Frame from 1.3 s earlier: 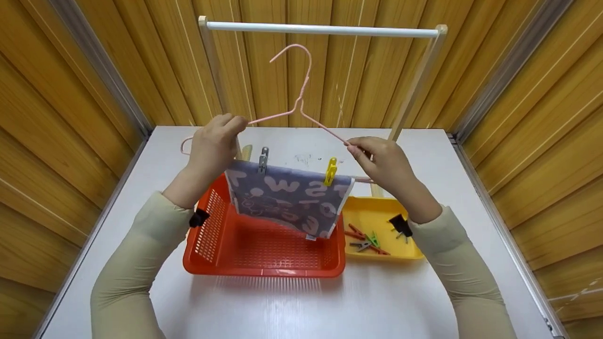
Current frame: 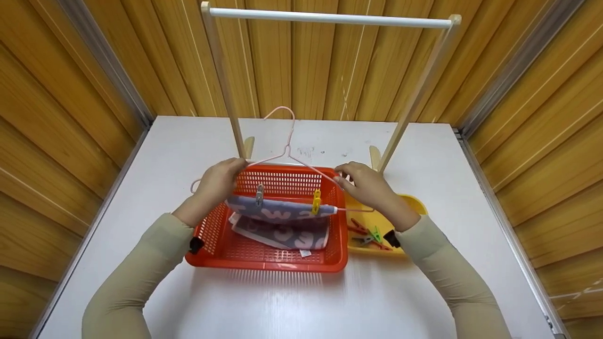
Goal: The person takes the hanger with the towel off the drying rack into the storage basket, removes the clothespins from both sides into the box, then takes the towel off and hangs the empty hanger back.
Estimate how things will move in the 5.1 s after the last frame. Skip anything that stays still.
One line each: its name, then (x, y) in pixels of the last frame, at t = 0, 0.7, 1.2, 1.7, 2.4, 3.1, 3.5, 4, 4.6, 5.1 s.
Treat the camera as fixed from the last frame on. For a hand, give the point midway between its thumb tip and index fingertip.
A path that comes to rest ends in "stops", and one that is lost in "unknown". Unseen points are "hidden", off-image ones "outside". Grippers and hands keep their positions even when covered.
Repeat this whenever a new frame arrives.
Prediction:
pink wire hanger: (287, 153) (284, 152) (279, 158) (276, 163) stops
gray clothespin: (259, 196) (260, 193) (257, 196) (255, 197) (254, 196) (254, 197) (255, 195) (254, 195) (254, 190) (257, 174)
yellow clothespin: (317, 202) (313, 196) (309, 199) stops
left hand: (247, 175) (250, 175) (251, 177) (246, 181) (248, 180) (263, 188) (264, 195) (263, 196) (261, 189) (267, 175)
right hand: (338, 179) (315, 182) (309, 186) (325, 188) (328, 193) (342, 196) (369, 204) (390, 202) (390, 201) (394, 194)

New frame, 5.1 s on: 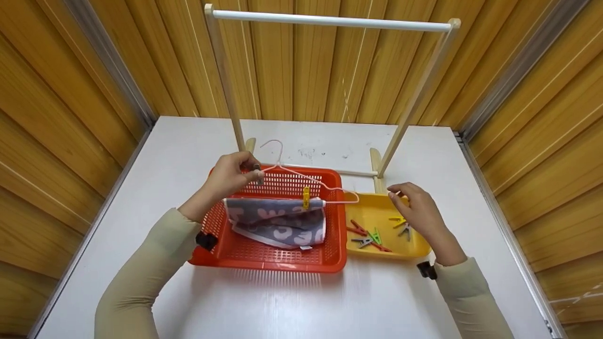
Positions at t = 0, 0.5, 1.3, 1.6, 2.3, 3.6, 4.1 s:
gray clothespin: (258, 174) (277, 170) (322, 175) (329, 174) (337, 170) (372, 197) (366, 210)
left hand: (267, 175) (289, 176) (329, 177) (339, 179) (343, 173) (314, 192) (315, 198)
right hand: (393, 195) (387, 192) (345, 185) (337, 181) (343, 176) (379, 203) (370, 218)

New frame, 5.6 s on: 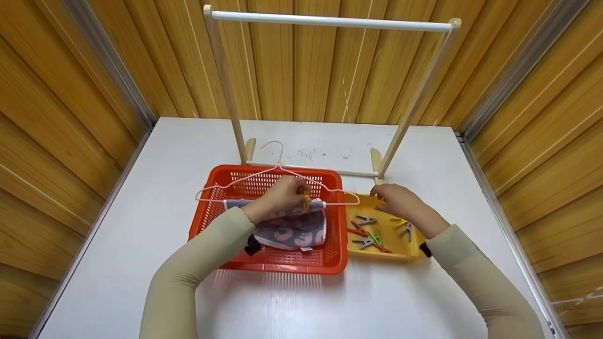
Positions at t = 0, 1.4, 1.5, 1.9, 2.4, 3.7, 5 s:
yellow clothespin: (306, 200) (309, 199) (311, 197) (323, 187) (336, 185) (353, 182) hidden
left hand: (314, 200) (318, 196) (320, 194) (329, 190) (342, 188) (330, 187) (277, 198)
right hand: (378, 206) (370, 205) (368, 204) (355, 197) (344, 191) (360, 189) (386, 218)

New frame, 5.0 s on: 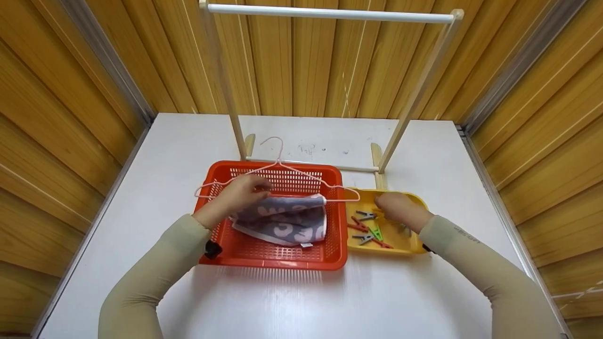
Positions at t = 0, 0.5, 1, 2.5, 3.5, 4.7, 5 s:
left hand: (276, 194) (271, 196) (267, 195) (250, 179) (251, 173) (282, 199) (284, 203)
right hand: (386, 213) (378, 213) (383, 211) (322, 180) (320, 179) (323, 181) (326, 182)

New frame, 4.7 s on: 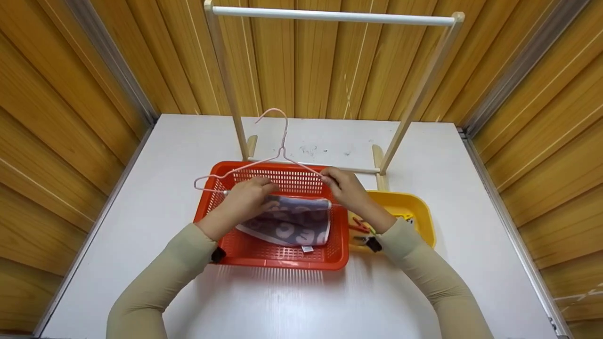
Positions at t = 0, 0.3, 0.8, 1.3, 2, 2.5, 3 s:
pink wire hanger: (282, 154) (285, 154) (290, 151) (294, 151) (296, 157) (299, 159) hidden
purple patterned towel: (285, 221) (286, 222) (287, 221) (289, 215) (283, 204) (274, 194) hidden
left hand: (284, 199) (286, 203) (287, 197) (287, 185) (281, 169) (272, 151) unknown
right hand: (325, 182) (327, 182) (331, 182) (334, 185) (334, 190) (337, 191) unknown

